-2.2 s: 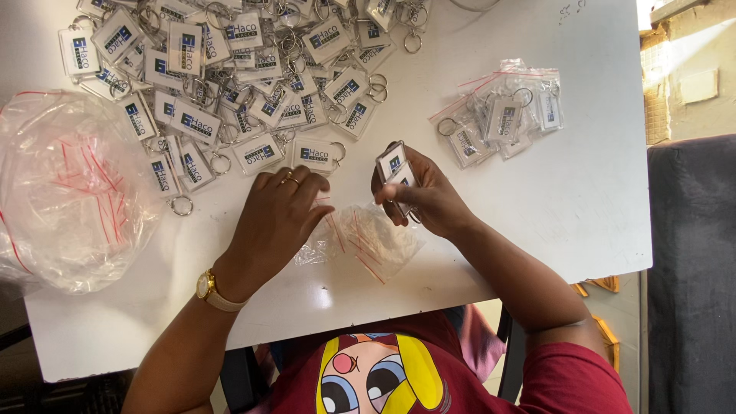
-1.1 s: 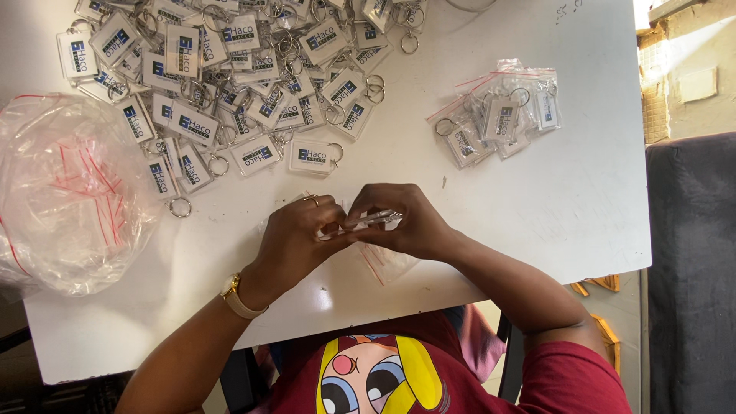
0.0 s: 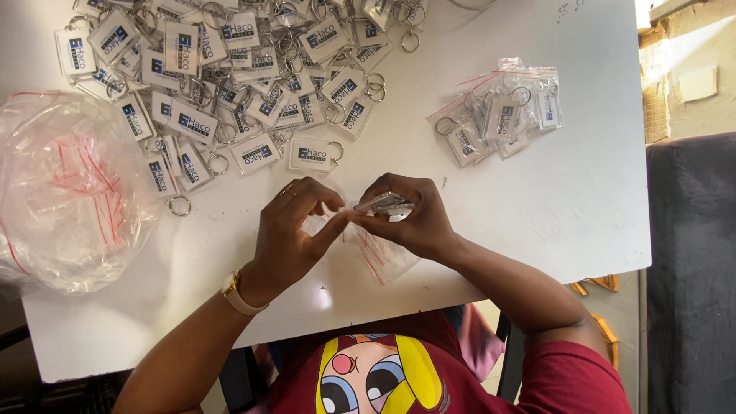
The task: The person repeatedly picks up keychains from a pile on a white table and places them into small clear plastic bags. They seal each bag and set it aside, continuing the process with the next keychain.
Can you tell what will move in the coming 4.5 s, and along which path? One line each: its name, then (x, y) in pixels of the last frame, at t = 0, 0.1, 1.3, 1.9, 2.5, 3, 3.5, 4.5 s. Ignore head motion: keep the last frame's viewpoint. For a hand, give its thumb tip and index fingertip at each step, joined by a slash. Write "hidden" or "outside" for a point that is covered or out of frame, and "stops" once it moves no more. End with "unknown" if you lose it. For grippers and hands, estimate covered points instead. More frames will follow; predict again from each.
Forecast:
clear Haco keychain: (375, 202) (374, 203) (367, 210) (341, 211) (328, 212) (334, 217) (335, 226) (351, 215)
small clear zip bag: (343, 212) (341, 197) (330, 193) (340, 206) (333, 209) (340, 210) (339, 220) (351, 210)
clear Haco keychain: (396, 208) (396, 208) hidden hidden (400, 213) (391, 232) (388, 227) (399, 202)
left hand: (353, 212)/(340, 210) (349, 207)/(341, 212) (341, 204)/(338, 210) (348, 207)/(339, 212) (338, 212)/(332, 221) (341, 214)/(334, 223) (335, 221)/(329, 231) (345, 210)/(339, 216)
right hand: (354, 221)/(363, 209) (356, 219)/(364, 208) (361, 212)/(366, 204) (371, 216)/(356, 207) (363, 213)/(365, 212) (351, 226)/(356, 224) (351, 233)/(356, 217) (360, 202)/(361, 190)

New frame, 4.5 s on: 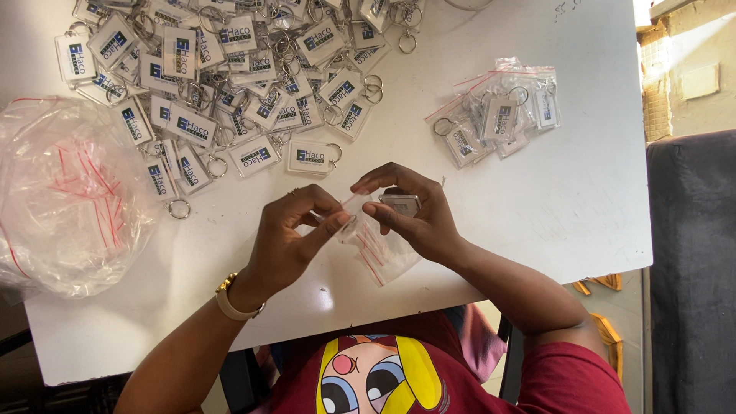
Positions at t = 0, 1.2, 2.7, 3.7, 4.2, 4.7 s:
clear Haco keychain: (351, 219) (356, 221) (455, 138) stops
small clear zip bag: (351, 214) (356, 219) (453, 130) stops
clear Haco keychain: (399, 205) (412, 208) (401, 169) (382, 204) (397, 196) (393, 214)
small clear zip bag: hidden (299, 230) (303, 212) (337, 212) (346, 208) (339, 198)
left hand: (345, 214)/(339, 220) (344, 220)/(335, 223) (307, 223)/(289, 202) (337, 205)/(344, 191) (350, 213)/(332, 215) (349, 214)/(326, 222)
right hand: (360, 205)/(361, 193) (372, 207)/(371, 203) (393, 171)/(393, 163) (353, 215)/(355, 211) (362, 209)/(373, 206) (355, 211)/(360, 211)

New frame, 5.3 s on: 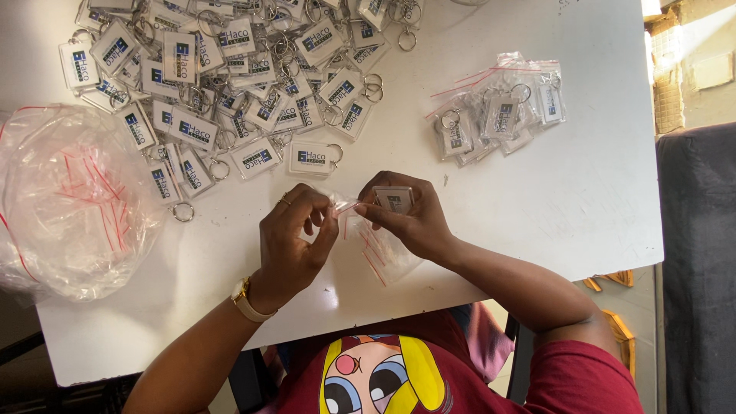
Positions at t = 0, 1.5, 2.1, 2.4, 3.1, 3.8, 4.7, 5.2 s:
clear Haco keychain: (392, 199) (365, 215) (336, 210) (335, 210) (335, 213) (362, 202) (360, 214) (353, 217)
small clear zip bag: (339, 204) (332, 186) (340, 210) (338, 209) (335, 209) (361, 199) (360, 212) (352, 213)
left hand: (334, 209)/(331, 218) (340, 206)/(333, 214) (342, 210)/(334, 221) (343, 215)/(339, 226) (330, 209)/(330, 222) (346, 211)/(335, 191) (341, 213)/(345, 211) (338, 212)/(339, 210)
right hand: (356, 210)/(362, 208) (359, 219)/(371, 217) (360, 214)/(365, 196) (359, 219)/(364, 203) (347, 238)/(356, 212) (387, 203)/(392, 207) (382, 193)/(384, 198) (358, 212)/(362, 204)

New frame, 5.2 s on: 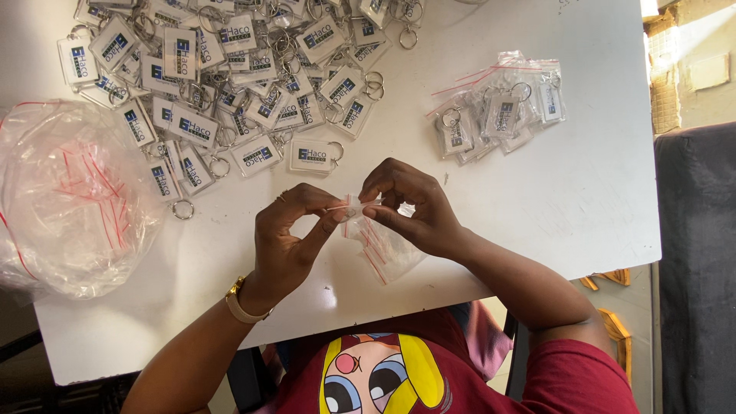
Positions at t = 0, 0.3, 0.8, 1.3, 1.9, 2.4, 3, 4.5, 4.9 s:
clear Haco keychain: (355, 214) (357, 216) (358, 216) (356, 207) (357, 220) (457, 118) (449, 69) stops
small clear zip bag: (354, 210) (357, 212) (358, 212) (355, 204) (357, 216) (460, 105) (455, 63) stops
clear Haco keychain: (311, 154) (311, 154) (311, 154) (311, 154) (311, 154) (311, 154) (313, 160) (396, 161) (371, 213)
clear Haco keychain: (255, 155) (255, 155) (255, 155) (255, 155) (255, 155) (255, 155) hidden (321, 182) (328, 230)
left hand: (340, 209)/(341, 207) (346, 216)/(346, 215) (347, 215)/(345, 216) (332, 206)/(334, 212) (340, 217)/(341, 220) (304, 172)/(315, 165) (322, 175)/(317, 143) (327, 205)/(308, 178) (320, 255)/(341, 207)
right hand: (360, 209)/(364, 201) (361, 216)/(366, 208) (362, 218)/(368, 213) (368, 204)/(372, 198) (368, 212)/(367, 211) (483, 82)/(483, 92) (466, 97)/(479, 88) (388, 170)/(373, 150) (363, 199)/(341, 207)

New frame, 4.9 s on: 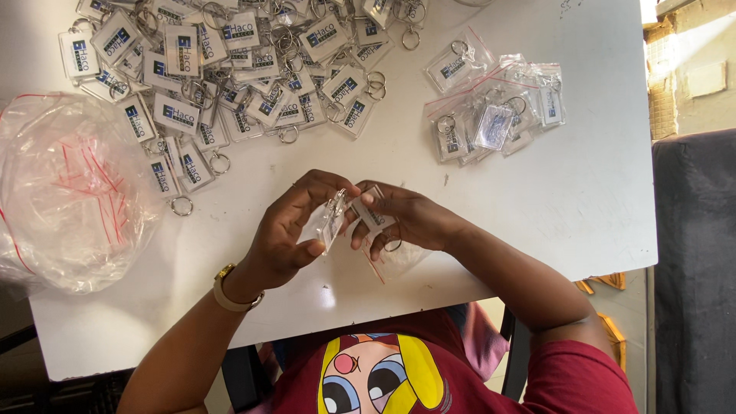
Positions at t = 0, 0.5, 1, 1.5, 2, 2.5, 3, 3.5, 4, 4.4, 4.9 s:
clear Haco keychain: (371, 210) (377, 236) (378, 191) (370, 207) (407, 191) (421, 173) (396, 190) (407, 195) (394, 207) (384, 215) (390, 209)
clear Haco keychain: (329, 225) (376, 279) (383, 218) (343, 218) (404, 173) (411, 170) (387, 185) (399, 191) (367, 210) (356, 224) (365, 219)
small clear zip bag: hidden hidden hidden hidden (359, 212) (342, 219) (323, 190) (324, 203) (321, 192) (324, 191) (326, 185)
left hand: (320, 251)/(342, 204) (373, 319)/(381, 262) (334, 190)/(353, 187) (347, 243)/(357, 240) (371, 229)/(378, 199) (358, 220)/(349, 212) (329, 193)/(322, 189) (343, 200)/(329, 209) (336, 190)/(328, 205) (342, 201)/(340, 205) (342, 205)/(347, 203)
right hand: (363, 197)/(341, 205) (365, 199)/(346, 214) (370, 199)/(354, 190) (361, 220)/(339, 210) (399, 173)/(387, 163) (391, 183)/(383, 162) (361, 194)/(368, 182) (370, 198)/(379, 181) (361, 224)/(369, 216) (352, 237)/(356, 229) (358, 235)/(362, 208)

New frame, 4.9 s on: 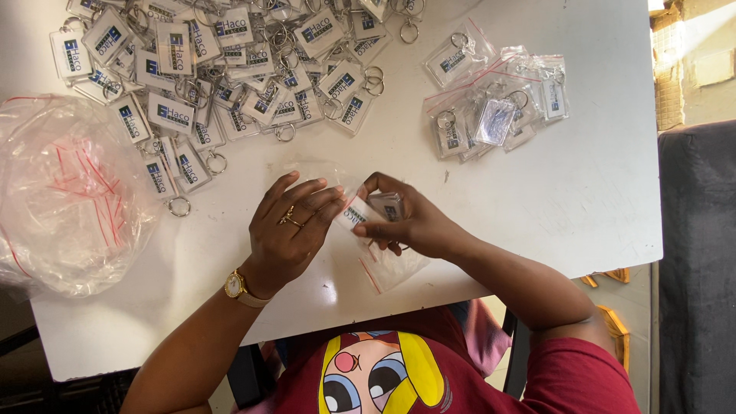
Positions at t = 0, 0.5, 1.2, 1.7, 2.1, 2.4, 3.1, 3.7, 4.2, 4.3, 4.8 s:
clear Haco keychain: (388, 207) (390, 203) (402, 197) (408, 193) (398, 196) (398, 189) (398, 205) (397, 197) (391, 213) (392, 213) (398, 214)
clear Haco keychain: (362, 217) (365, 211) (360, 217) (368, 218) (360, 217) (356, 206) (361, 227) (348, 217) (329, 202) (332, 200) (351, 217)
small clear zip bag: (322, 184) (345, 197) (333, 211) (325, 222) (331, 217) (327, 206) (339, 223) (337, 211) (329, 205) (332, 203) (352, 213)
left hand: (339, 204)/(345, 202) (348, 224)/(363, 215) (343, 235)/(349, 234) (338, 235)/(340, 233) (336, 231)/(328, 231) (341, 223)/(342, 223) (340, 233)/(349, 229) (336, 222)/(348, 218) (335, 207)/(316, 196) (337, 207)/(324, 194) (340, 205)/(344, 207)
right hand: (356, 234)/(360, 206) (360, 224)/(360, 207) (380, 226)/(368, 206) (392, 219)/(377, 205) (387, 209)/(365, 207) (379, 204)/(364, 194) (383, 231)/(361, 210) (364, 222)/(361, 187) (360, 211)/(365, 205) (361, 209)/(366, 205) (369, 208)/(371, 208)

